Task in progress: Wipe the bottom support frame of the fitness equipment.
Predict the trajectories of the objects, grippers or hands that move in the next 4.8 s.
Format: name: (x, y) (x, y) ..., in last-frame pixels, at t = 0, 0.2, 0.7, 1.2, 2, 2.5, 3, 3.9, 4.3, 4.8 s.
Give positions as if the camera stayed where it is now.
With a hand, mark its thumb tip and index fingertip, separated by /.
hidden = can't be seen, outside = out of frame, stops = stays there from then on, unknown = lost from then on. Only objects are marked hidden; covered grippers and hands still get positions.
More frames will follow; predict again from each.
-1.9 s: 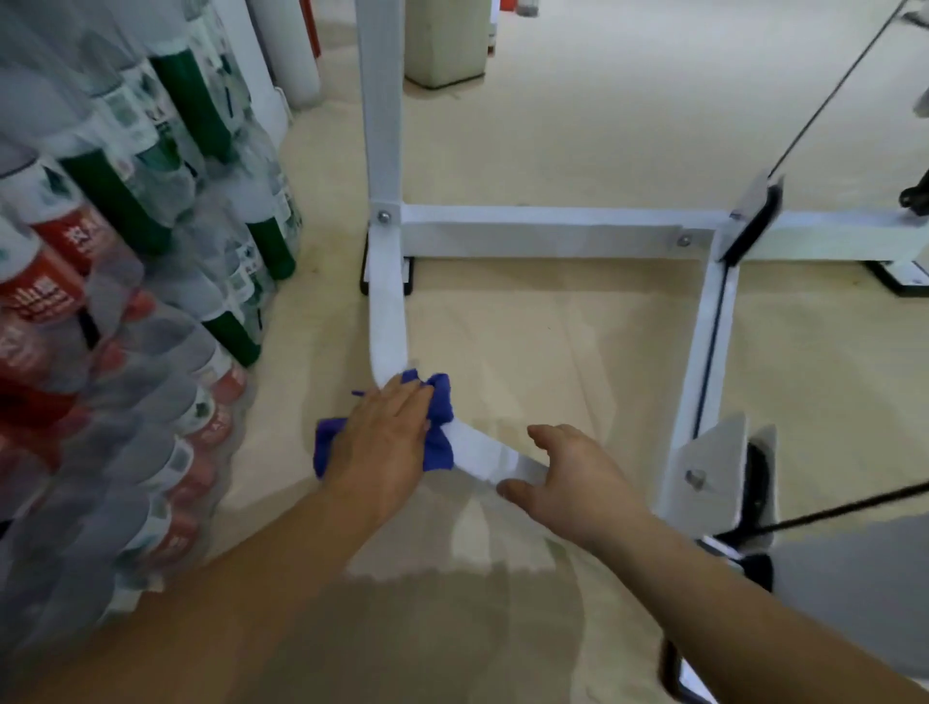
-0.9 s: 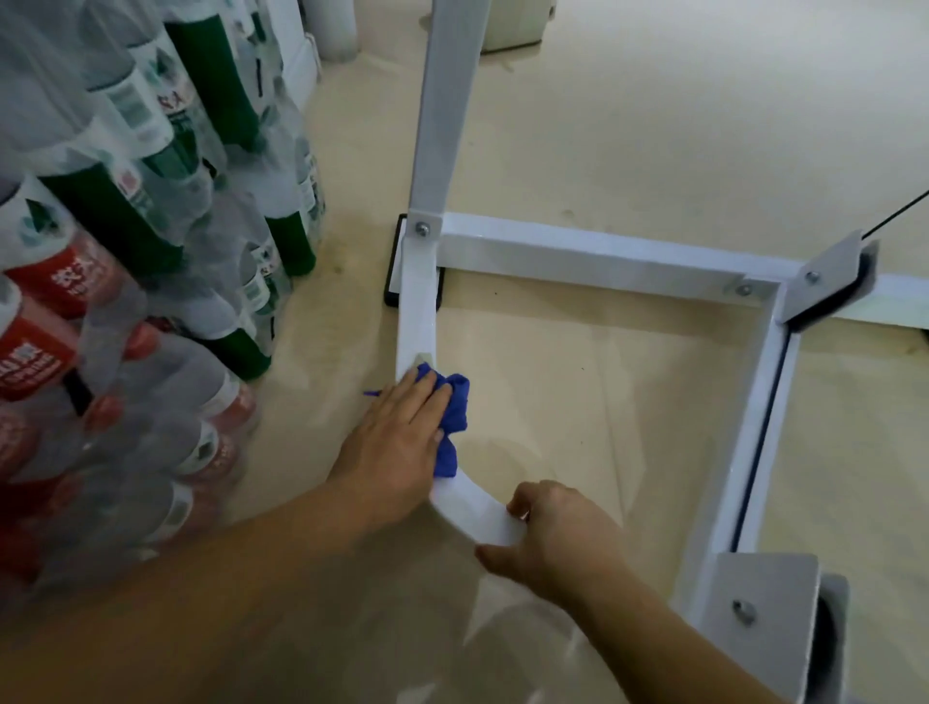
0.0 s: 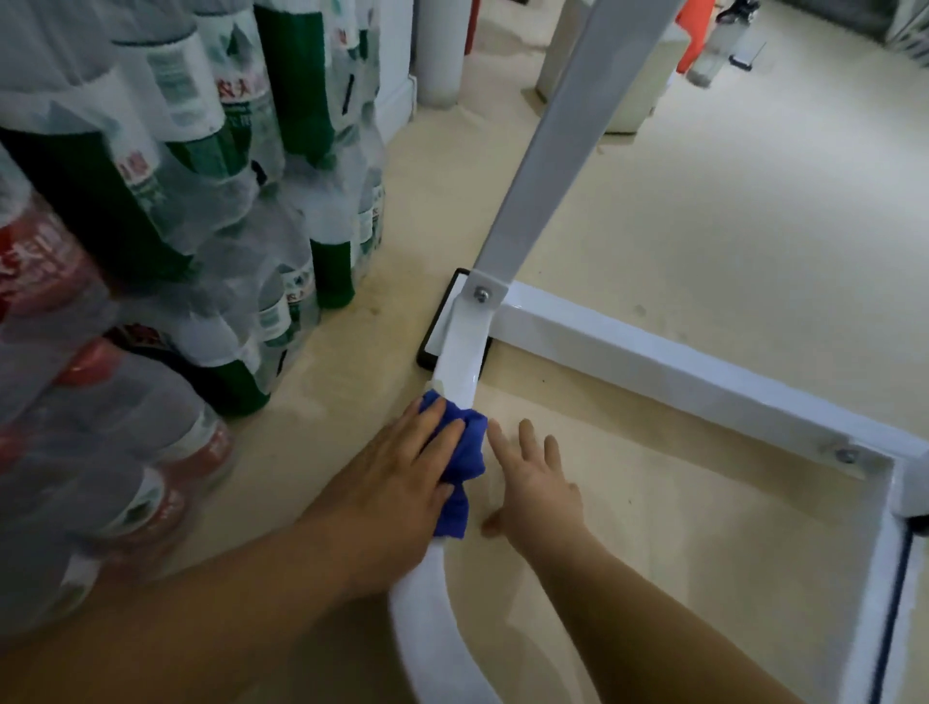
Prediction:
blue towel: (459, 454) (463, 424) (474, 383) (462, 410) (451, 371) (405, 473) outside (507, 494) (482, 480) (468, 406)
left hand: (458, 464)/(457, 397) (460, 440)/(458, 378) (472, 405)/(469, 340) (475, 439)/(444, 359) (461, 380)/(433, 330) (435, 439)/(411, 432) outside/(373, 649) (505, 476)/(517, 445) (485, 432)/(508, 414) (361, 512)/(361, 423)
right hand: (487, 528)/(498, 414) (492, 528)/(489, 429) (498, 519)/(492, 420) (493, 521)/(491, 424) (494, 519)/(488, 421) (492, 521)/(488, 424) (488, 525)/(511, 445) (523, 456)/(515, 459) (535, 439)/(528, 442) (483, 378)/(491, 360)

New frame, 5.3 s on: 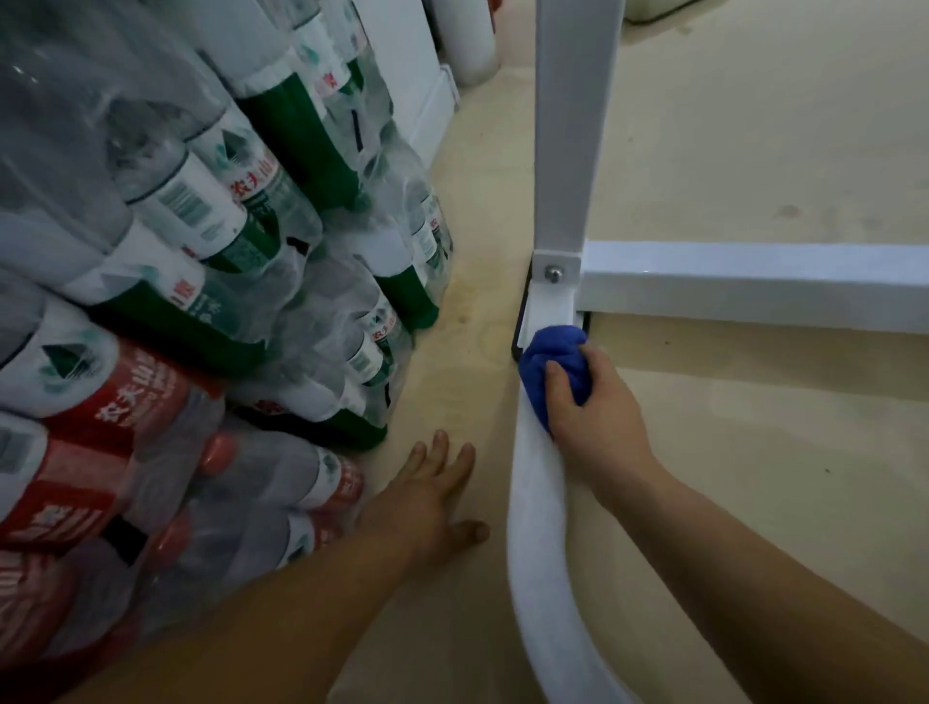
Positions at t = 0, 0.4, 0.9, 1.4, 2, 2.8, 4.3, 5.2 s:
blue towel: (555, 366) (549, 420) (547, 551) outside outside outside outside hidden
left hand: (485, 525)/(470, 436) (482, 525)/(466, 436) (475, 527)/(461, 445) (503, 574)/(507, 571) (471, 614)/(497, 525) (660, 565)/(689, 509) outside unknown
right hand: (552, 360)/(560, 342) (545, 414)/(551, 388) (535, 533)/(539, 529) outside/(619, 657) outside outside outside unknown

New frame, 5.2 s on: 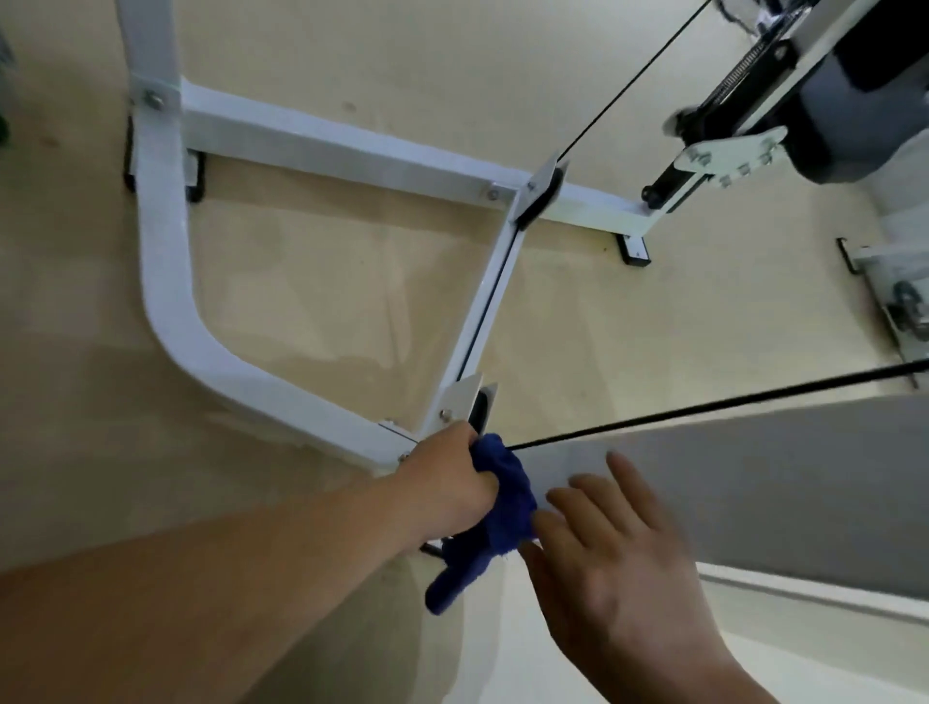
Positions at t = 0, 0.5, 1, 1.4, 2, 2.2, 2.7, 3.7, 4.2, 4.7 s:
blue towel: (493, 511) (551, 488) (546, 478) (595, 461) (708, 445) (617, 510) (730, 498) outside hidden hidden
left hand: (487, 480)/(485, 463) (550, 496)/(555, 461) (545, 476)/(543, 449) (585, 472)/(593, 436) (678, 486)/(713, 455) (613, 501)/(624, 459) (745, 501)/(741, 452) outside unknown
right hand: (548, 533)/(548, 531) (686, 529)/(710, 549) (697, 574)/(730, 548) (808, 535)/(846, 560) (824, 521)/(847, 574) (887, 617)/(911, 620) outside unknown

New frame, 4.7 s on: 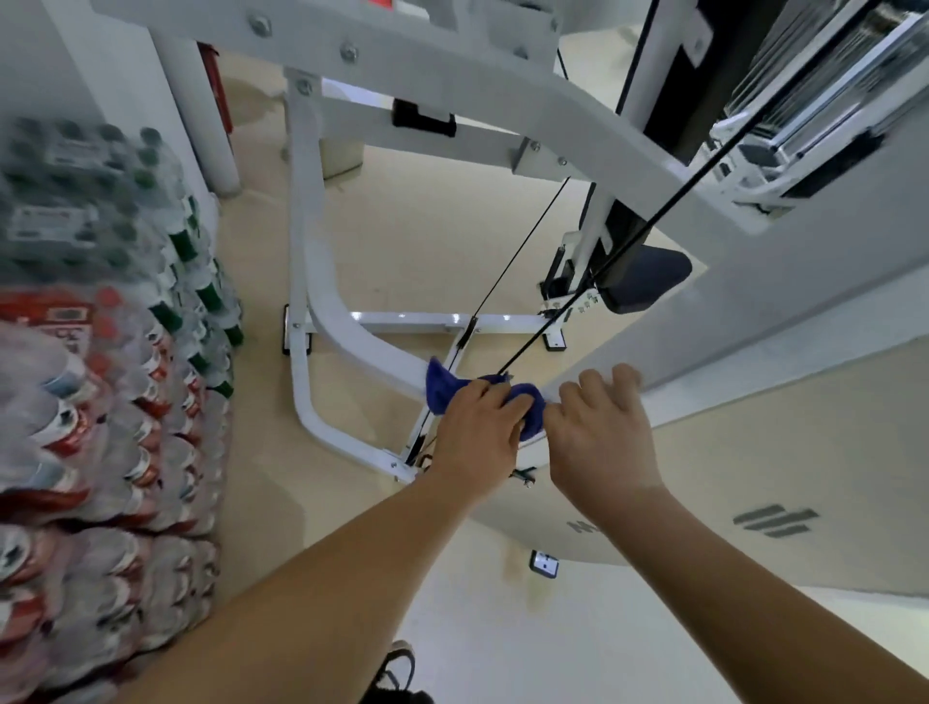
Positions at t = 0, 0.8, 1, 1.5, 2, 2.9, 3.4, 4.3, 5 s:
blue towel: (479, 392) (397, 332) (406, 348) (336, 289) (330, 246) (282, 149) (72, 2) outside (232, 32)
left hand: (517, 420)/(523, 409) (409, 343)/(412, 348) (409, 361)/(422, 351) (348, 303)/(360, 300) (349, 271)/(348, 235) (322, 154)/(328, 161) outside outside (233, 29)/(213, 16)
right hand: (573, 445)/(579, 437) (490, 414)/(498, 419) (455, 362)/(438, 343) (378, 339)/(389, 354) (362, 227)/(355, 233) outside outside outside outside

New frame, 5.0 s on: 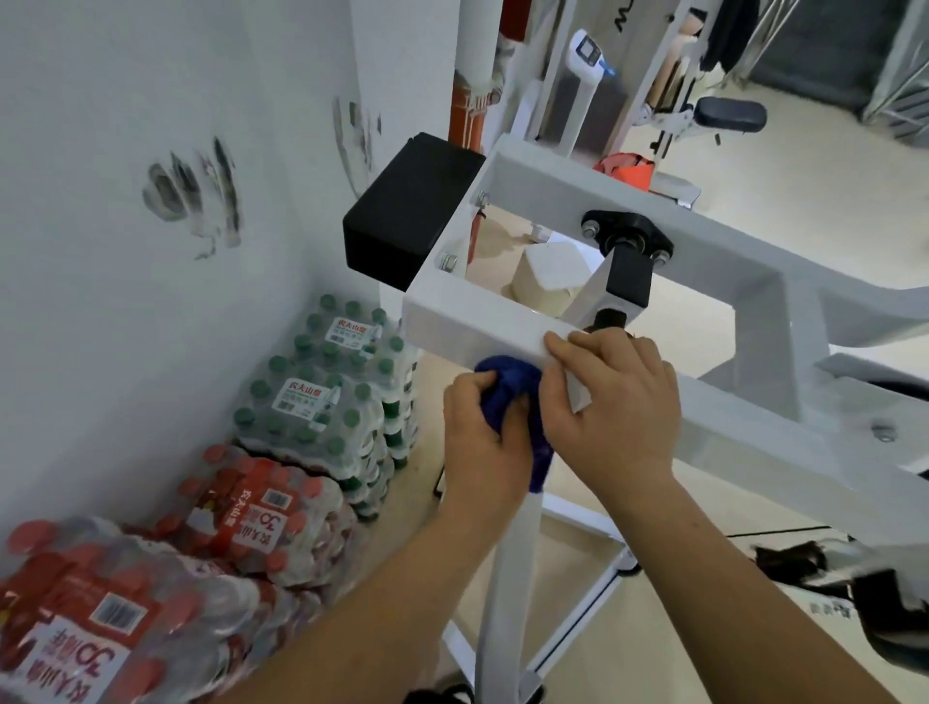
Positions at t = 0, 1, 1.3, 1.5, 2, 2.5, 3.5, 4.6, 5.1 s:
blue towel: (515, 401) (714, 467) (658, 405) (663, 424) (811, 481) outside (860, 477) (695, 412) (506, 346)
left hand: (517, 396)/(502, 384) (569, 353)/(571, 342) (561, 352)/(558, 342) (563, 354)/(565, 344) (590, 363)/(607, 363) (718, 406)/(710, 404) (692, 396)/(698, 395) (489, 350)/(494, 339) (510, 350)/(531, 297)
right hand: (555, 362)/(555, 341) (713, 479)/(760, 480) (612, 403)/(660, 394) (638, 434)/(680, 422) (798, 468)/(835, 487) outside (826, 461)/(863, 478) (662, 403)/(698, 410) (530, 393)/(497, 340)

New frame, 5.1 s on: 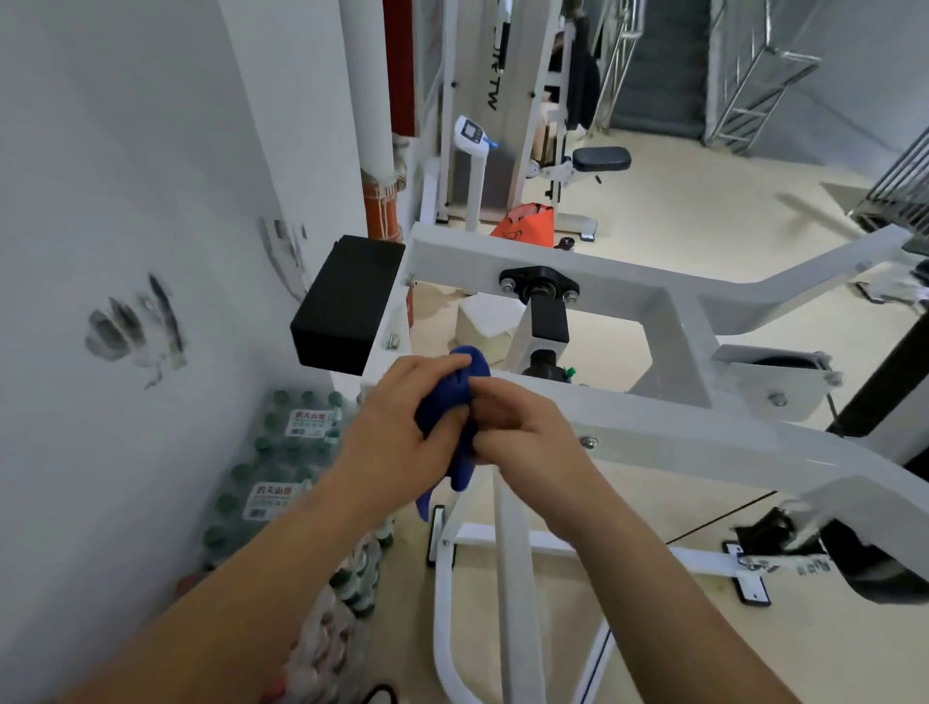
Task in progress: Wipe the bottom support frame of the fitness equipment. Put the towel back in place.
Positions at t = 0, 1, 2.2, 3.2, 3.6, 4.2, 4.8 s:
blue towel: (456, 406) (494, 401) outside hidden hidden hidden outside
left hand: (460, 408)/(466, 361) (483, 387)/(492, 353) (522, 693)/(499, 691) unknown
right hand: (485, 441)/(447, 403) (583, 377)/(572, 377) outside unknown

